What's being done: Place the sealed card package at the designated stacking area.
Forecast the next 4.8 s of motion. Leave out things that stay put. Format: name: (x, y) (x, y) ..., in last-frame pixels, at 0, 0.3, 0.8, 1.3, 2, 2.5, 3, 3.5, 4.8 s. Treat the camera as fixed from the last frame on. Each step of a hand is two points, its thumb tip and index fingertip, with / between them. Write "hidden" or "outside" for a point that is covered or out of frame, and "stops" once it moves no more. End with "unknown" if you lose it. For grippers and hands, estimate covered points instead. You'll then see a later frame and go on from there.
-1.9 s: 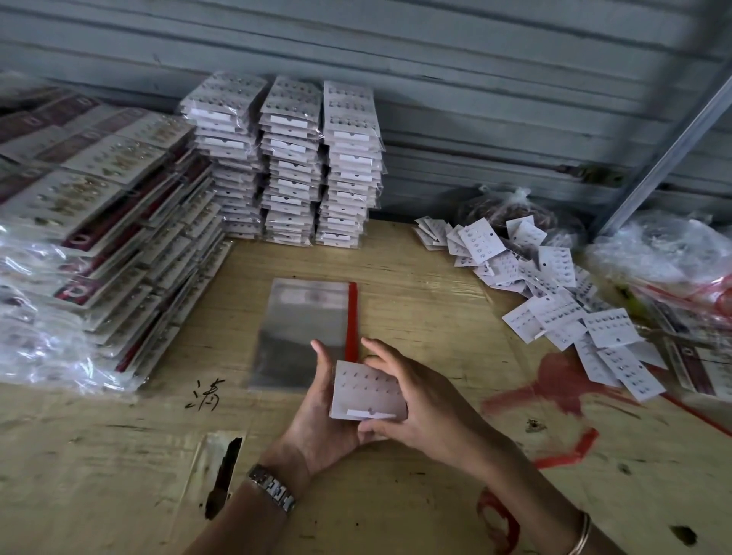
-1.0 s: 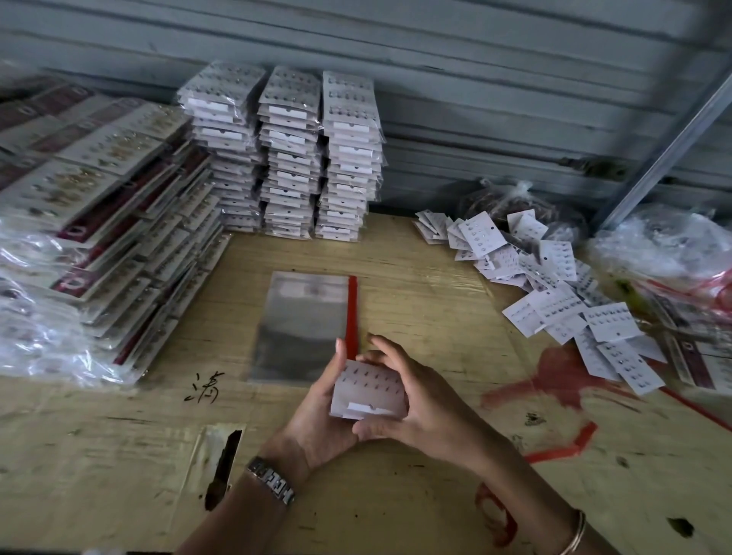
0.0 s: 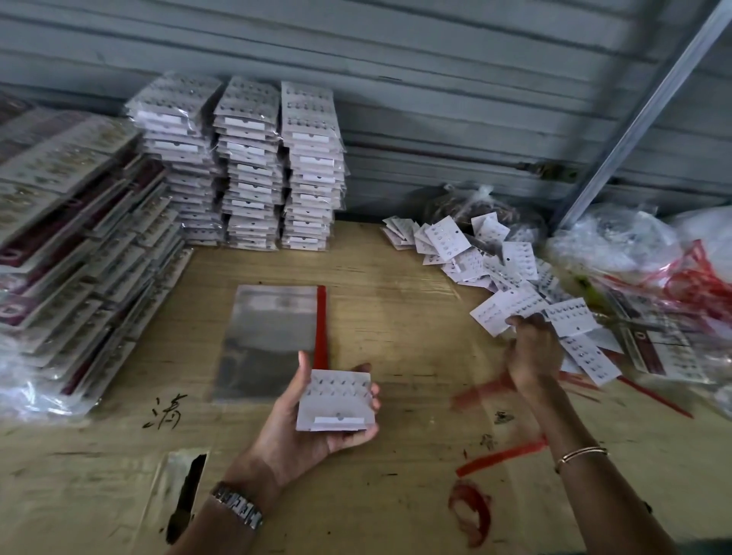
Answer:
stack of white earring cards: (335, 400) (335, 400) (336, 400) (336, 400) (339, 403) (338, 406) (342, 412) (373, 410) (365, 402)
white earring card: (494, 312) (492, 313) (441, 330) (409, 376) (359, 361) (333, 400) (331, 413) hidden hidden
left hand: (313, 352)/(371, 370) (312, 351)/(372, 369) (311, 351)/(375, 371) (307, 351)/(375, 371) (306, 352)/(374, 372) (306, 353)/(374, 370) (332, 366)/(383, 385) (369, 423)/(359, 376) (319, 384)/(284, 376)
right hand: (520, 345)/(509, 324) (516, 345)/(504, 332) (465, 328)/(460, 314) (410, 359)/(402, 344) (365, 388)/(363, 332) (335, 427)/(329, 361) (345, 396)/(332, 379) (368, 417)/(360, 381) (366, 413)/(367, 384)

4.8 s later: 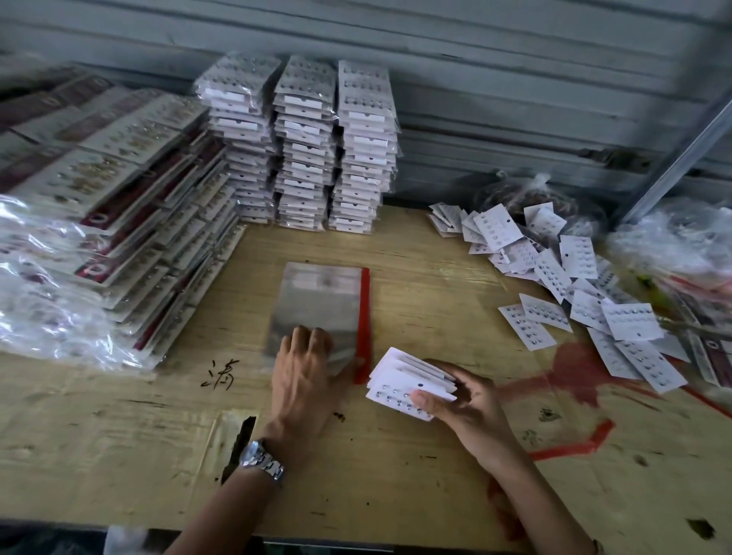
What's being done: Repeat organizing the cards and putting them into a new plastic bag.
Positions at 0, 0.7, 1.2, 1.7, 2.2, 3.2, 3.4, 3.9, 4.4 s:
stack of white earring cards: (409, 383) (398, 348) (380, 339) (383, 342) (394, 334) (400, 336) stops
clear plastic bag with red strip: (321, 319) (320, 320) (337, 308) (365, 292) (369, 279) (394, 295) (402, 300) (409, 308) (406, 313)
left hand: (361, 363)/(329, 352) (346, 356)/(331, 353) (341, 343)/(329, 344) (361, 346)/(346, 342) (369, 345)/(367, 334) (372, 349)/(354, 309) (384, 357)/(370, 321) (400, 356)/(387, 340) (377, 336)/(379, 340)
right hand: (411, 394)/(412, 366) (399, 352)/(401, 337) (379, 338)/(383, 333) (380, 338)/(385, 334) (394, 334)/(390, 329) (401, 335)/(398, 332) (407, 329)/(396, 329) (402, 333)/(403, 323) (405, 332)/(404, 325)

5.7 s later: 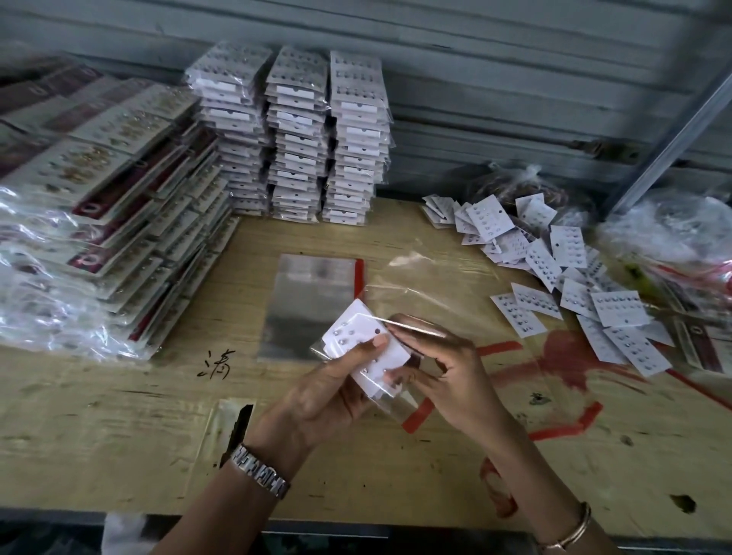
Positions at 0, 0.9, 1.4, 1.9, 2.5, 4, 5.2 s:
stack of white earring cards: (365, 348) (362, 353) (360, 358) (353, 358) (359, 364) (337, 350) (297, 341)
clear plastic bag with red strip: (414, 334) (417, 335) (419, 348) (416, 345) (420, 352) (393, 318) (342, 303)
left hand: (389, 341)/(405, 336) (396, 350)/(398, 334) (396, 355)/(395, 341) (381, 359)/(385, 348) (389, 360)/(391, 358) (373, 343)/(377, 334) (311, 313)/(307, 307)
right hand: (383, 374)/(390, 317) (382, 389)/(386, 320) (376, 387)/(382, 324) (372, 395)/(367, 331) (365, 403)/(372, 328) (377, 350)/(375, 344) (497, 337)/(517, 317)

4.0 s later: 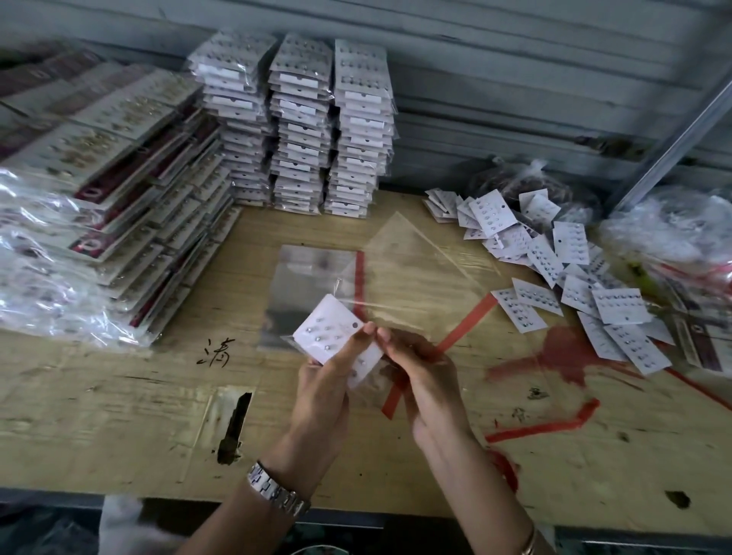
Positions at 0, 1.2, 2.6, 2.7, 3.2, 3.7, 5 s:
stack of white earring cards: (336, 340) (297, 331) (287, 335) (287, 335) (281, 335) (279, 339) (281, 344)
clear plastic bag with red strip: (393, 309) (343, 293) (326, 293) (327, 293) (320, 292) (318, 296) (319, 304)
white earring card: (538, 296) (539, 294) (432, 353) (432, 353) (432, 353) (432, 353) hidden
white earring card: (519, 310) (519, 310) (532, 291) (533, 292) (532, 295) (476, 315) (432, 349)
left hand: (373, 334)/(377, 325) (312, 303)/(307, 297) (292, 297)/(294, 299) (294, 296)/(295, 298) (289, 297)/(289, 293) (285, 301)/(291, 300) (290, 309)/(295, 305)
right hand: (376, 341)/(375, 335) (497, 332)/(518, 312) (527, 318)/(523, 282) (536, 319)/(528, 280) (532, 320)/(526, 295) (469, 341)/(472, 307) (423, 372)/(427, 323)

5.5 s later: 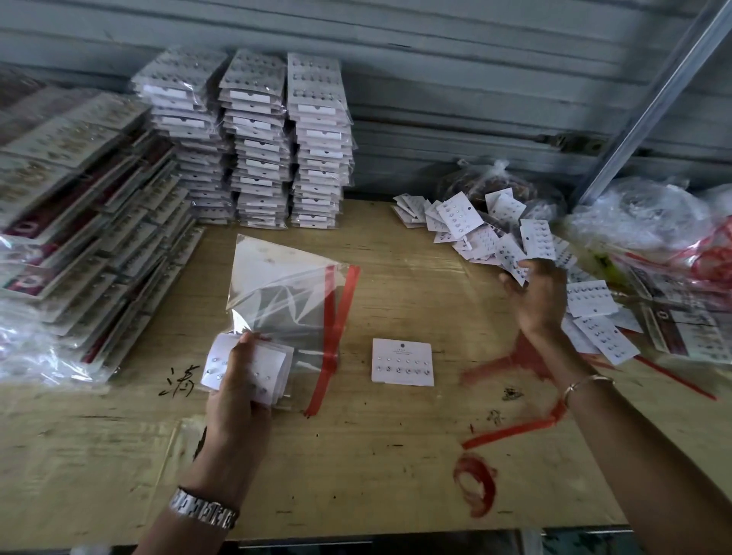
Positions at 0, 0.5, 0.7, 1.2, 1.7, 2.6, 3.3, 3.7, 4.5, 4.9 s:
white earring card: (512, 259) (514, 255) (510, 248) (413, 355) (404, 359) (404, 360) (404, 360) (404, 360) (404, 360) hidden
white earring card: (550, 291) (550, 291) (550, 291) (550, 291) (550, 291) hidden (465, 280) (442, 306) (427, 306) (402, 356)
right hand: (502, 277)/(523, 269) (530, 259)/(531, 259) (530, 239)/(531, 244) (406, 331)/(404, 329) (393, 336)/(393, 333) (516, 274)/(526, 275) (477, 300)/(485, 292) (450, 328)/(457, 321) (424, 331)/(428, 299) (401, 375)/(396, 328)

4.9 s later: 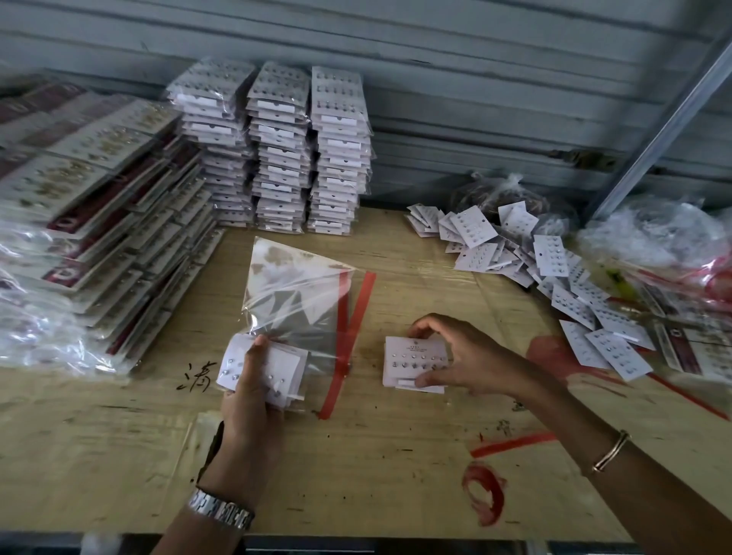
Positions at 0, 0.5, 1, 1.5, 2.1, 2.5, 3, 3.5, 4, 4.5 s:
white earring card: (415, 362) (417, 362) (417, 371) (414, 375) (414, 403) (413, 395) (410, 392) (425, 405) (417, 411) (403, 396)
right hand: (412, 381)/(409, 334) (414, 384)/(409, 333) (411, 369)/(408, 334) (408, 366)/(407, 336) (412, 411)/(407, 359) (410, 405)/(409, 367) (405, 403)/(403, 360) (448, 387)/(425, 385) (455, 388)/(407, 376) (404, 396)/(406, 371)

